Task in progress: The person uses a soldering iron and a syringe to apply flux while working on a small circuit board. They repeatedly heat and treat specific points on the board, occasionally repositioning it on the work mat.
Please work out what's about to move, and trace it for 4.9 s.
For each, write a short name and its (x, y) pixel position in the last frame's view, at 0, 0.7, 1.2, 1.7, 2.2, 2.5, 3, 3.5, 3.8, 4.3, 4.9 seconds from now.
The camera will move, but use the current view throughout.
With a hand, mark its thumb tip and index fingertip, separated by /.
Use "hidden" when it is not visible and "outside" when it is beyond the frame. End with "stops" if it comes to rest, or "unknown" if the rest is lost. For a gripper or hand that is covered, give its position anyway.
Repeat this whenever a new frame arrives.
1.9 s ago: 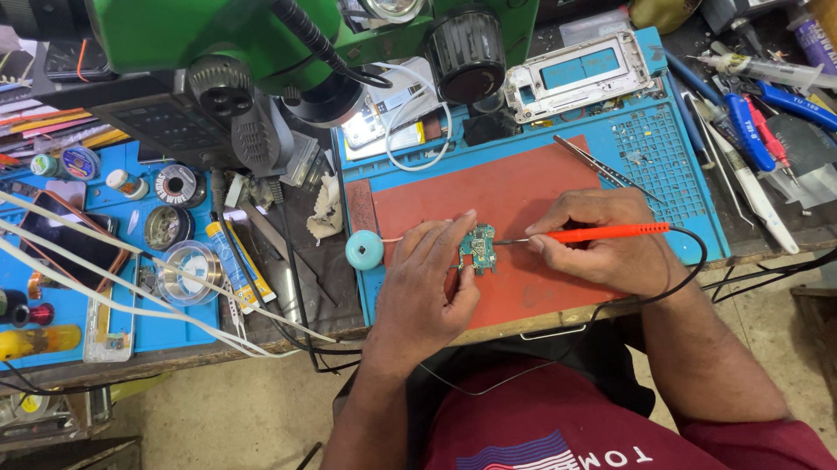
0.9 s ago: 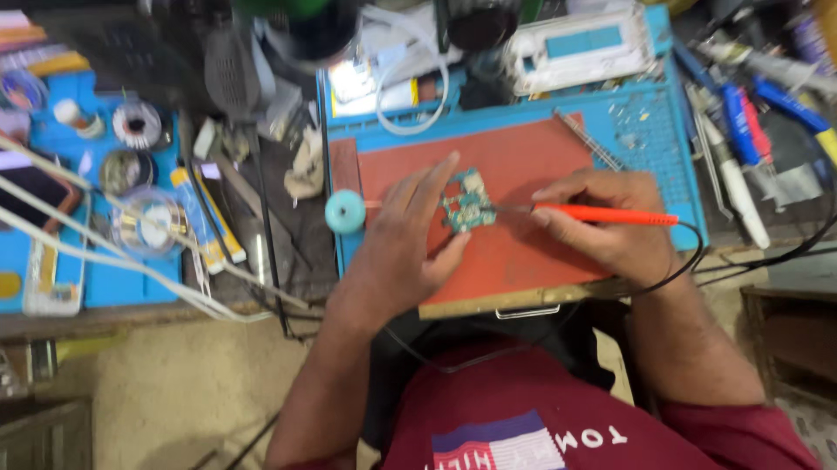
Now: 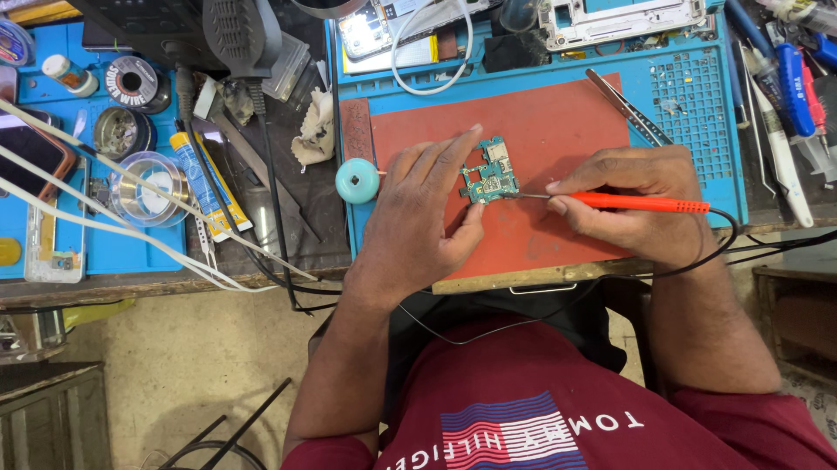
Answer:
orange-handled soldering iron: (617, 201) (602, 207) (594, 203) stops
right hand: (557, 204)/(561, 186) (549, 209)/(550, 195) (543, 209)/(544, 195) (542, 209)/(542, 195) (540, 210)/(540, 194) stops

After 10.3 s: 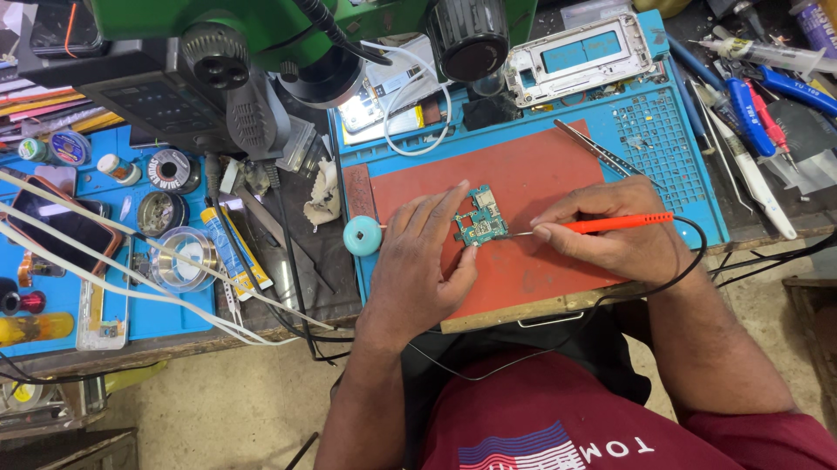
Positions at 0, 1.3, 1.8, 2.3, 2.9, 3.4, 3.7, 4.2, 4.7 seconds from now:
orange-handled soldering iron: (592, 226) (593, 264) (588, 265) (583, 262) (581, 259) (579, 260) (577, 264) (579, 265) (591, 263)
small green circuit board: (481, 218) (479, 235) stops
left hand: (471, 253)/(463, 181) (499, 266)/(457, 177) (502, 267)/(458, 180) (502, 268)/(457, 180) (502, 266)/(458, 180) (498, 268)/(455, 180) stops
right hand: (543, 232)/(544, 222) (545, 241)/(549, 228) (542, 244)/(544, 227) (540, 242)/(542, 226) (538, 242)/(539, 224) (535, 244)/(537, 228) (532, 248)/(534, 229) (533, 249)/(536, 233) (544, 243)/(549, 224)

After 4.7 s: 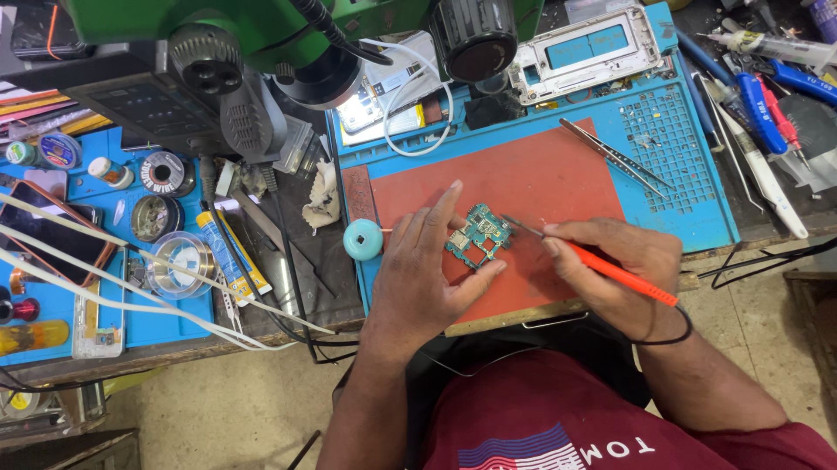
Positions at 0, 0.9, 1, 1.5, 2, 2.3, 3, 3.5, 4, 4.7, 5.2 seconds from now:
orange-handled soldering iron: (596, 264) (598, 253) (605, 259) (598, 260) (591, 260) (592, 260) (589, 260) (585, 260) stops
right hand: (548, 243)/(553, 224) (545, 231)/(551, 223) (552, 231)/(555, 225) (547, 235)/(552, 227) (542, 237)/(548, 228) (543, 235)/(548, 227) (540, 236)/(545, 227) (535, 238)/(538, 226) stops

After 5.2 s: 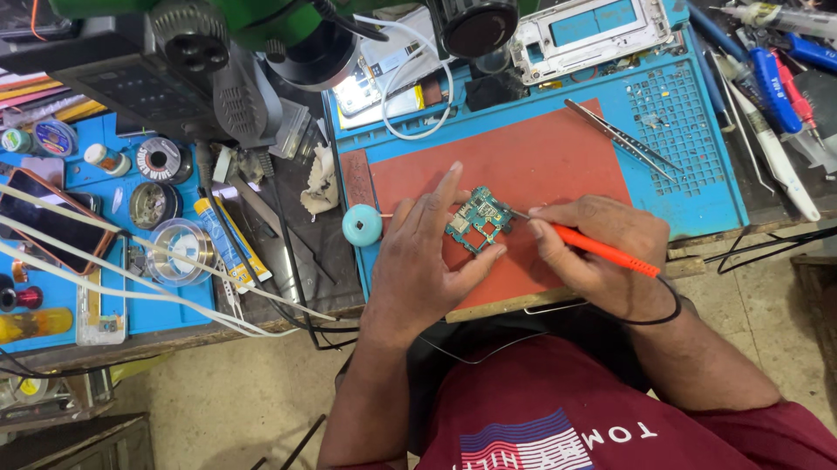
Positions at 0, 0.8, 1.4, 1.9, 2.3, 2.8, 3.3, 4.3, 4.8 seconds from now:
orange-handled soldering iron: (586, 243) (585, 242) (609, 225) (600, 227) (612, 253) (596, 274) (596, 274) (597, 274) (599, 265)
left hand: (499, 253)/(454, 162) (499, 254)/(455, 161) (493, 251)/(455, 164) (452, 230)/(459, 166) (472, 235)/(469, 159) (475, 236)/(469, 159) stops
right hand: (534, 222)/(540, 210) (534, 220)/(540, 208) (557, 206)/(558, 198) (554, 225)/(557, 208) (562, 243)/(565, 226) (550, 258)/(555, 238) (550, 257)/(557, 237) (552, 255)/(556, 236) (554, 252)/(558, 234)

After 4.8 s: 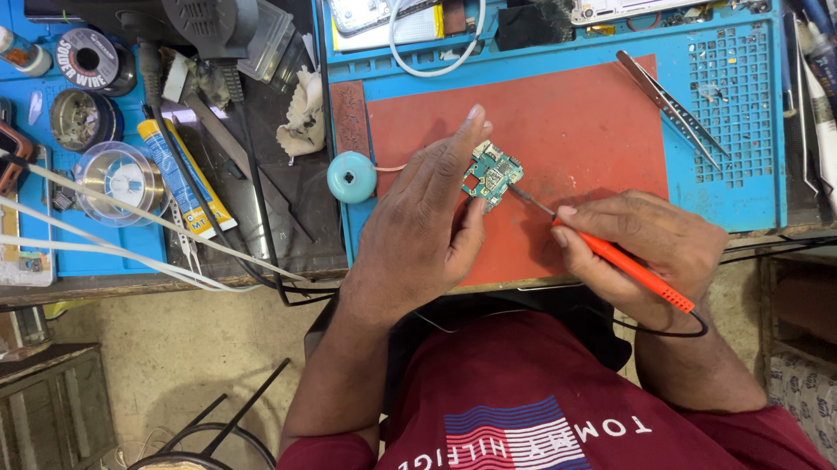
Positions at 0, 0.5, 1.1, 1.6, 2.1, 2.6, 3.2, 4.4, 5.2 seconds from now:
orange-handled soldering iron: (607, 252) (588, 226) (506, 251) (427, 296) (414, 293) (438, 287) (393, 311) (342, 287) (365, 296)
small green circuit board: (492, 174) (474, 174) (470, 163) stops
left hand: (482, 204)/(473, 111) (451, 193)/(442, 111) (520, 286)/(513, 260) (445, 319)/(448, 309) (469, 323)/(435, 291) (470, 312)/(458, 280) (457, 330)/(424, 310) (412, 288)/(376, 278) (373, 320)/(391, 315)
right hand: (559, 231)/(568, 214) (550, 208)/(558, 188) (510, 271)/(513, 243) (540, 324)/(526, 303) (511, 332)/(495, 302) (556, 347)/(538, 326) (545, 330)/(545, 322) (554, 236)/(556, 232) (533, 254)/(542, 240)

